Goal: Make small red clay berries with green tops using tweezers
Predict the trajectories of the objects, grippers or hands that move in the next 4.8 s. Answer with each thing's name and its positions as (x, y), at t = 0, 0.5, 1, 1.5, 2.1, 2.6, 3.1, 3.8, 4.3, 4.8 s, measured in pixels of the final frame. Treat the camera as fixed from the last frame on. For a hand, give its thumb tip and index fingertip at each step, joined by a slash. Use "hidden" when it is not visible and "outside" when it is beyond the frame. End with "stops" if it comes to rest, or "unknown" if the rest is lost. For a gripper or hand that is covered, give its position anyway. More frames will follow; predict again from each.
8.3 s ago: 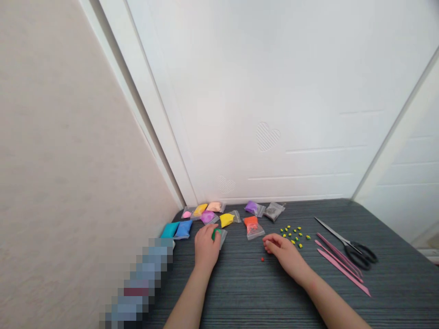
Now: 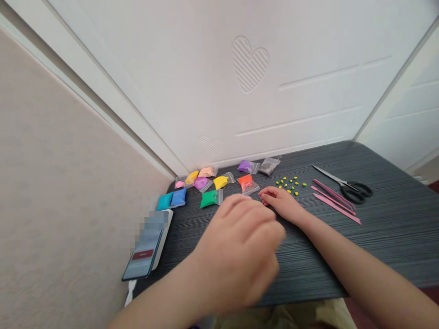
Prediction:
bag of green clay: (211, 197) (211, 197) (211, 197) (211, 197) (239, 203) (241, 197) (241, 197) (242, 193) (239, 193) (232, 195)
left hand: (271, 241)/(278, 243) (215, 189)/(215, 183) (232, 186)/(233, 177) (208, 205)/(211, 192) (244, 207)/(246, 202) (238, 200)/(240, 195) (240, 200)/(239, 197) (245, 210)/(243, 206) (245, 209)/(244, 206) (242, 209)/(243, 212)
right hand: (262, 196)/(258, 197) (263, 195)/(259, 196) (262, 193)/(259, 194) (262, 193)/(259, 194) (258, 198)/(253, 196) (258, 200)/(258, 205) (258, 199)/(258, 203) (248, 211)/(247, 211) (248, 212)/(248, 212) (248, 215)/(246, 213)

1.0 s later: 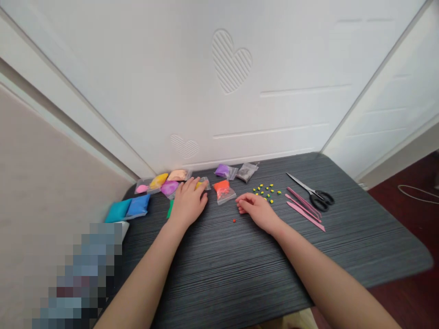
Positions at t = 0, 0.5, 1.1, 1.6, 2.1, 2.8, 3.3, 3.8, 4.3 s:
bag of green clay: (171, 207) (171, 207) (214, 217) (218, 210) (217, 210) (219, 205) (216, 205) (206, 209) (206, 208)
left hand: (210, 193)/(211, 182) (179, 215)/(185, 199) (220, 219)/(224, 212) (215, 210)/(217, 204) (217, 211)/(216, 206) (222, 222)/(220, 217) (222, 221)/(221, 217) (218, 221)/(219, 224) (217, 223)/(220, 225)
right hand: (242, 201)/(238, 203) (241, 202)/(238, 203) (237, 209)/(232, 206) (237, 211)/(236, 216) (237, 209)/(237, 213) (225, 224)/(224, 223) (225, 225)/(225, 225) (224, 228)/(222, 226) (226, 226)/(220, 220)

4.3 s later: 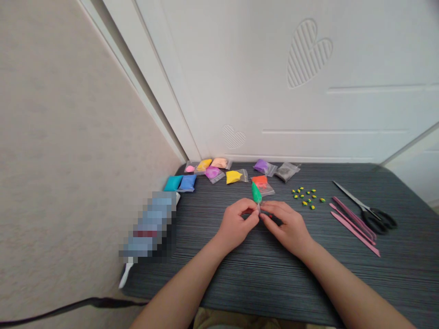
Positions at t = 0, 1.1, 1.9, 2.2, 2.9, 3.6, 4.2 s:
bag of green clay: (257, 195) (258, 196) (262, 201) (263, 205) (261, 209) (259, 214) (259, 215)
left hand: (257, 212)/(260, 215) (261, 214)/(262, 219) (259, 214)/(258, 222) (263, 219)/(261, 202) (260, 217)/(263, 200) (263, 224)/(267, 207) (261, 226)/(265, 206)
right hand: (265, 217)/(259, 210) (266, 214)/(262, 214) (272, 210)/(269, 209) (275, 205)/(274, 207) (275, 210)/(269, 208) (272, 211)/(263, 206) (270, 215)/(264, 212)

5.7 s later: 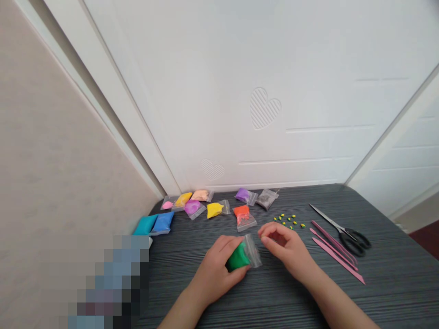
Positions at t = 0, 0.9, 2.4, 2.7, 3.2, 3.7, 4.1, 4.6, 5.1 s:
bag of green clay: (242, 255) (226, 235) (220, 231) stops
left hand: (244, 268)/(247, 242) (233, 242)/(226, 223) (229, 234)/(217, 219) (229, 235)/(218, 222) stops
right hand: (263, 240)/(264, 241) (277, 233)/(273, 226) (268, 255)/(273, 255) (269, 265)/(272, 263) (269, 278)/(267, 260) (277, 285)/(268, 263) (281, 283)/(269, 263) stops

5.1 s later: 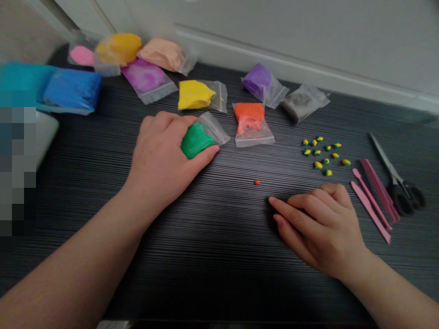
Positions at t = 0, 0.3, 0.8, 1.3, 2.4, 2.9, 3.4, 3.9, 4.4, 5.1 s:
small red clay berry: (257, 182) (257, 182) (257, 182) (257, 182) (252, 183) (259, 180) (256, 175) (252, 169) stops
tiny green clay piece: hidden hidden (282, 200) (279, 203) (269, 201) stops
pink tweezers: (380, 190) (380, 190) (380, 190) (380, 190) (380, 190) (380, 190) outside (353, 185) (337, 182) (331, 180)
left hand: (215, 148)/(198, 121) (215, 148)/(198, 121) (215, 149)/(199, 122) (215, 147)/(198, 121) (249, 186)/(250, 176) (265, 189)/(261, 179) (270, 184)/(266, 175) (247, 174)/(251, 164) (250, 170)/(257, 166) (254, 172)/(256, 167)
right hand: (281, 222)/(273, 204) (289, 213)/(282, 199) (286, 208)/(286, 201) (284, 210)/(284, 205) (286, 217)/(278, 203) (406, 207)/(403, 197) outside (304, 202)/(304, 201) (292, 203)/(291, 199) (289, 201)/(289, 196)

